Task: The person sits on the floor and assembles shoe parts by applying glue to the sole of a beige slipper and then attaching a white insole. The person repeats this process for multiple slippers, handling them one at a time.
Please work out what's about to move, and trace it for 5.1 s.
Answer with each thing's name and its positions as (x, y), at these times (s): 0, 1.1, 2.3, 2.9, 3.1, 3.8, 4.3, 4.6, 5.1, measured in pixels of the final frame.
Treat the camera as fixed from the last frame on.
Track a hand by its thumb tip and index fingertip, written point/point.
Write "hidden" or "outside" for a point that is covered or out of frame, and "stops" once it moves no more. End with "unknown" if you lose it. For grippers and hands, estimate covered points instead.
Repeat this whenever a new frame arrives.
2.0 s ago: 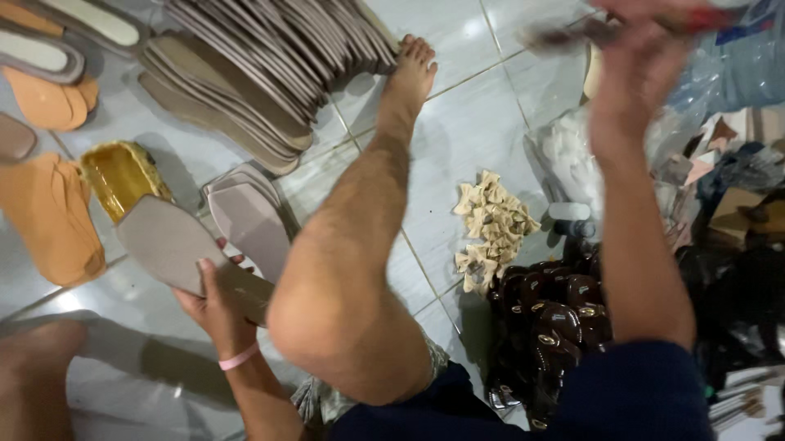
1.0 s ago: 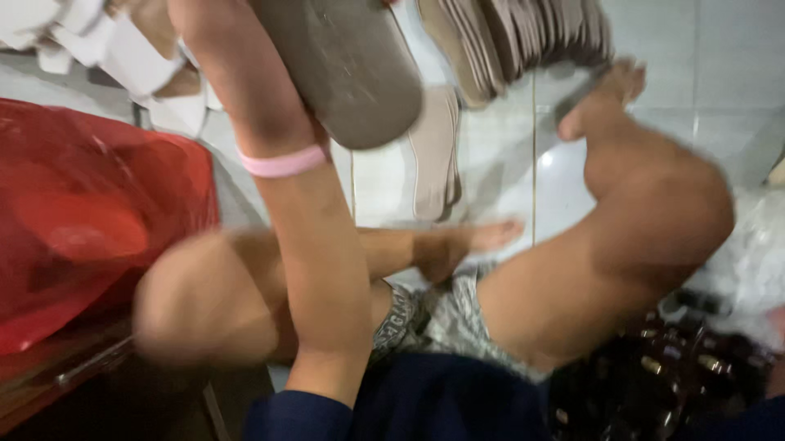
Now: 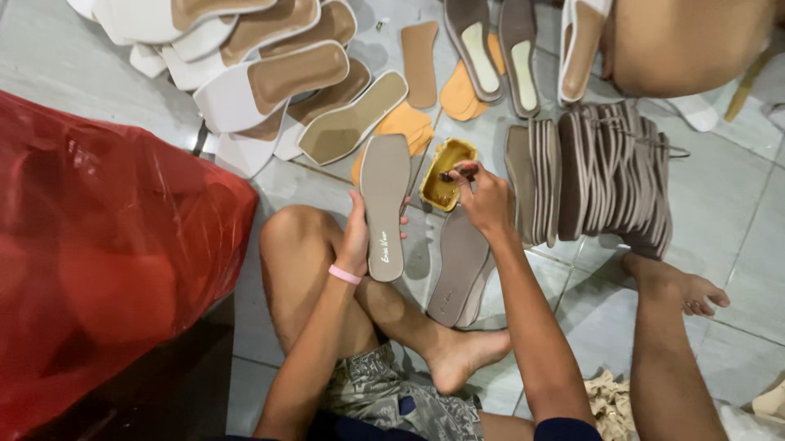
beige slipper sole with white lettering: (385, 206) (360, 224) (404, 257) (410, 255) (410, 252) (386, 234) (361, 241) (371, 243) (378, 241)
glue brush with red-tipped handle: (459, 172) (488, 177) (442, 299) (438, 296) (439, 318) (504, 234) (445, 166) (455, 172) (498, 165)
left hand: (351, 190)/(394, 188) (322, 206)/(372, 202) (368, 244)/(419, 248) (375, 241)/(421, 245) (373, 234)/(421, 234) (350, 221)/(401, 225) (324, 227)/(375, 221) (336, 228)/(384, 222) (343, 228)/(392, 222)
right hand: (452, 174)/(459, 168) (482, 177)/(488, 171) (436, 302)/(444, 286) (428, 304)/(441, 286) (432, 313)/(433, 304) (509, 240)/(537, 204) (439, 162)/(444, 156) (452, 167)/(453, 164) (497, 159)/(496, 153)

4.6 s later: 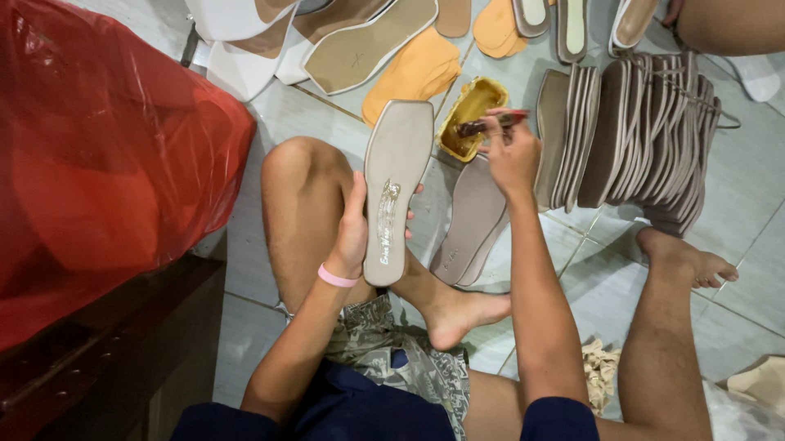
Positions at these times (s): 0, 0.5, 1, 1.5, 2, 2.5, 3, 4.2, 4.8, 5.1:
beige slipper sole with white lettering: (392, 192) (401, 191) (418, 182) (439, 182) (433, 177) (434, 171) (450, 181) (442, 167) stops
glue brush with red-tipped handle: (491, 123) (542, 119) (689, 140) (495, 214) (472, 249) (488, 291) (497, 222) (488, 294) (499, 223) (487, 250)
left hand: (356, 171)/(408, 171) (364, 172)/(419, 172) (381, 161)/(437, 164) (402, 162)/(450, 178) (395, 156)/(447, 158) (389, 149)/(451, 148) (405, 162)/(462, 180) (395, 147)/(461, 150) (405, 155)/(466, 158) (399, 148)/(465, 151)
right hand: (489, 116)/(489, 112) (543, 111)/(542, 105) (713, 154)/(713, 130) (490, 220)/(495, 199) (473, 242)/(469, 236) (480, 291)/(483, 279) (480, 223)/(496, 208) (481, 298)/(487, 284) (489, 228)/(504, 207) (478, 246)/(488, 235)

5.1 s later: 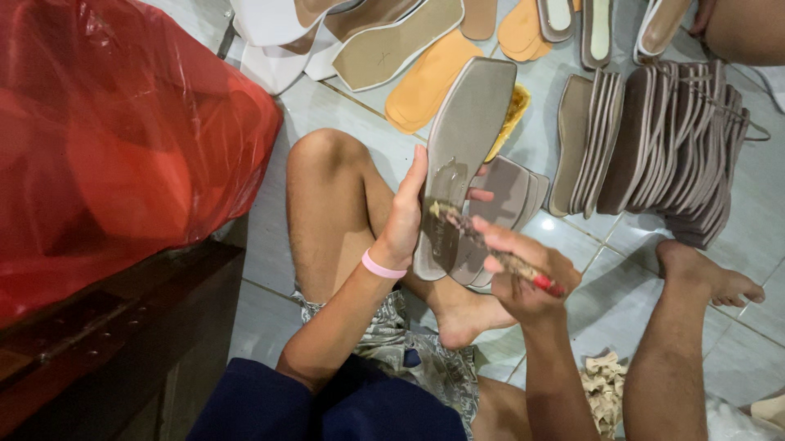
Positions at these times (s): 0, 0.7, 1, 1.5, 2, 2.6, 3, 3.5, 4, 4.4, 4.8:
glue brush with red-tipped handle: (495, 249) (533, 277) (532, 232) (491, 259) (485, 306) (524, 234) (499, 258) (492, 308) (508, 310) (494, 309) (511, 302)
right hand: (486, 245)/(497, 234) (528, 290)/(537, 259) (521, 241)/(537, 213) (478, 252)/(491, 241) (472, 302)/(483, 291) (514, 243)/(532, 217) (490, 251)/(497, 240) (479, 311)/(489, 291) (495, 307)/(505, 296) (485, 312)/(492, 293) (501, 295)/(506, 286)

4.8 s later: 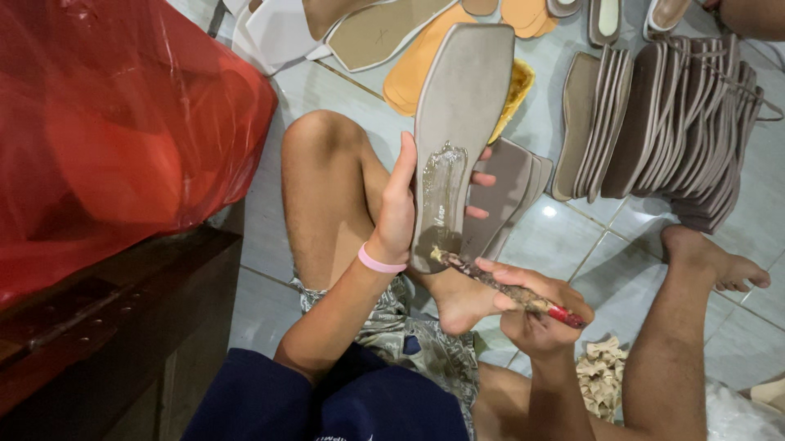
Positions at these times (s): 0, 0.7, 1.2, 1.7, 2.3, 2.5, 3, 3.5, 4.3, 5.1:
beige slipper sole with white lettering: (451, 147) (468, 165) (468, 167) (467, 171) (464, 173) (460, 172) (459, 168) (456, 167) (456, 161) (455, 157)
glue brush with red-tipped handle: (507, 288) (521, 247) (510, 255) (540, 221) (530, 226) (540, 219) (576, 235) (536, 229) (546, 273) (516, 304)
left hand: (400, 134)/(476, 134) (417, 151)/(488, 155) (422, 151)/(491, 159) (419, 161)/(483, 174) (416, 159)/(484, 170) (410, 161)/(479, 165) (408, 155)/(480, 163) (404, 159)/(469, 146) (404, 146)/(477, 142) (401, 140)/(477, 140)
right hand: (496, 280)/(502, 271) (513, 237)/(515, 233) (489, 249)/(505, 233) (521, 220)/(542, 202) (524, 227)/(529, 207) (541, 217)/(546, 198) (579, 238)/(584, 211) (530, 229)/(541, 206) (536, 276)/(544, 250) (515, 308)/(517, 292)

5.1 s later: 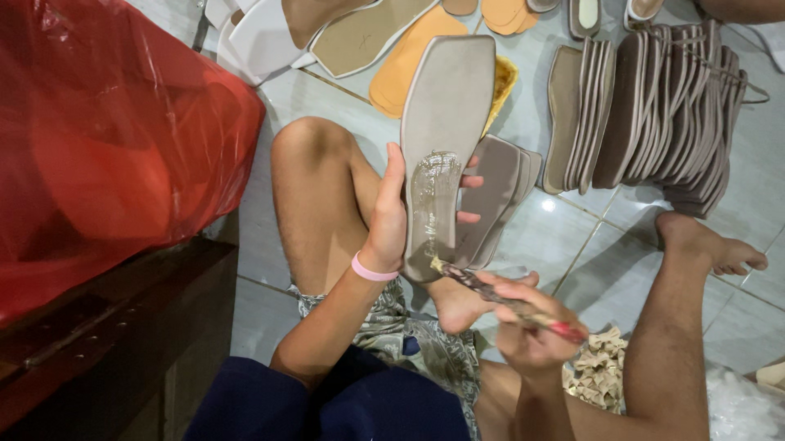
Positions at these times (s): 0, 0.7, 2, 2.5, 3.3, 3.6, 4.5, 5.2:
beige slipper sole with white lettering: (440, 158) (445, 157) (470, 175) (491, 190) (494, 202) (488, 200) (475, 189) (479, 183)
glue brush with red-tipped handle: (508, 300) (510, 297) (521, 242) (528, 274) (557, 251) (548, 253) (501, 308) (499, 320)
left hand: (386, 144)/(462, 140) (394, 141)/(470, 140) (423, 154)/(491, 167) (450, 165)/(506, 179) (452, 173)/(509, 203) (450, 173)/(507, 198) (437, 162)/(496, 171) (441, 159)/(498, 166)
right hand: (507, 304)/(509, 288) (501, 291)/(507, 281) (504, 247)/(521, 225) (515, 264)/(525, 254) (546, 252)/(557, 234) (543, 250)/(553, 235) (492, 314)/(497, 288) (496, 330)/(496, 300)

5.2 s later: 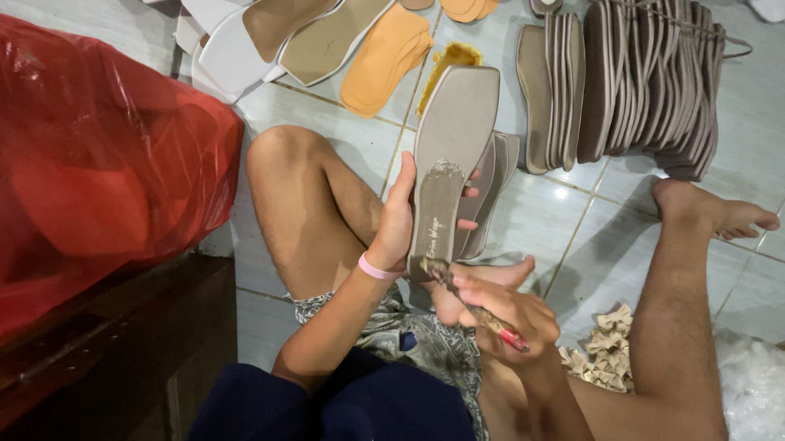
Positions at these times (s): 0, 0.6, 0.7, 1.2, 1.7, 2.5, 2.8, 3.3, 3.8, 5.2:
beige slipper sole with white lettering: (446, 172) (452, 172) (457, 174) (425, 197) (400, 197) (432, 220) (439, 228) (535, 261) (516, 253) (544, 231)
glue brush with red-tipped handle: (476, 306) (508, 291) (541, 291) (598, 255) (496, 104) (471, 90) stops
left hand: (403, 153)/(465, 154) (409, 153)/(469, 152) (413, 156)/(474, 157) (389, 178)/(444, 178) (365, 177)/(417, 177) (407, 198)/(452, 207) (411, 202)/(456, 213) (523, 227)/(557, 274) (512, 224)/(529, 259) (523, 204)/(564, 231)
right hand: (473, 316)/(473, 287) (506, 300)/(508, 282) (536, 299)/(542, 279) (613, 268)/(646, 223) (515, 103)/(550, 98) (488, 82)/(505, 73) (542, 140)/(568, 121) outside outside (784, 235)/(739, 240)

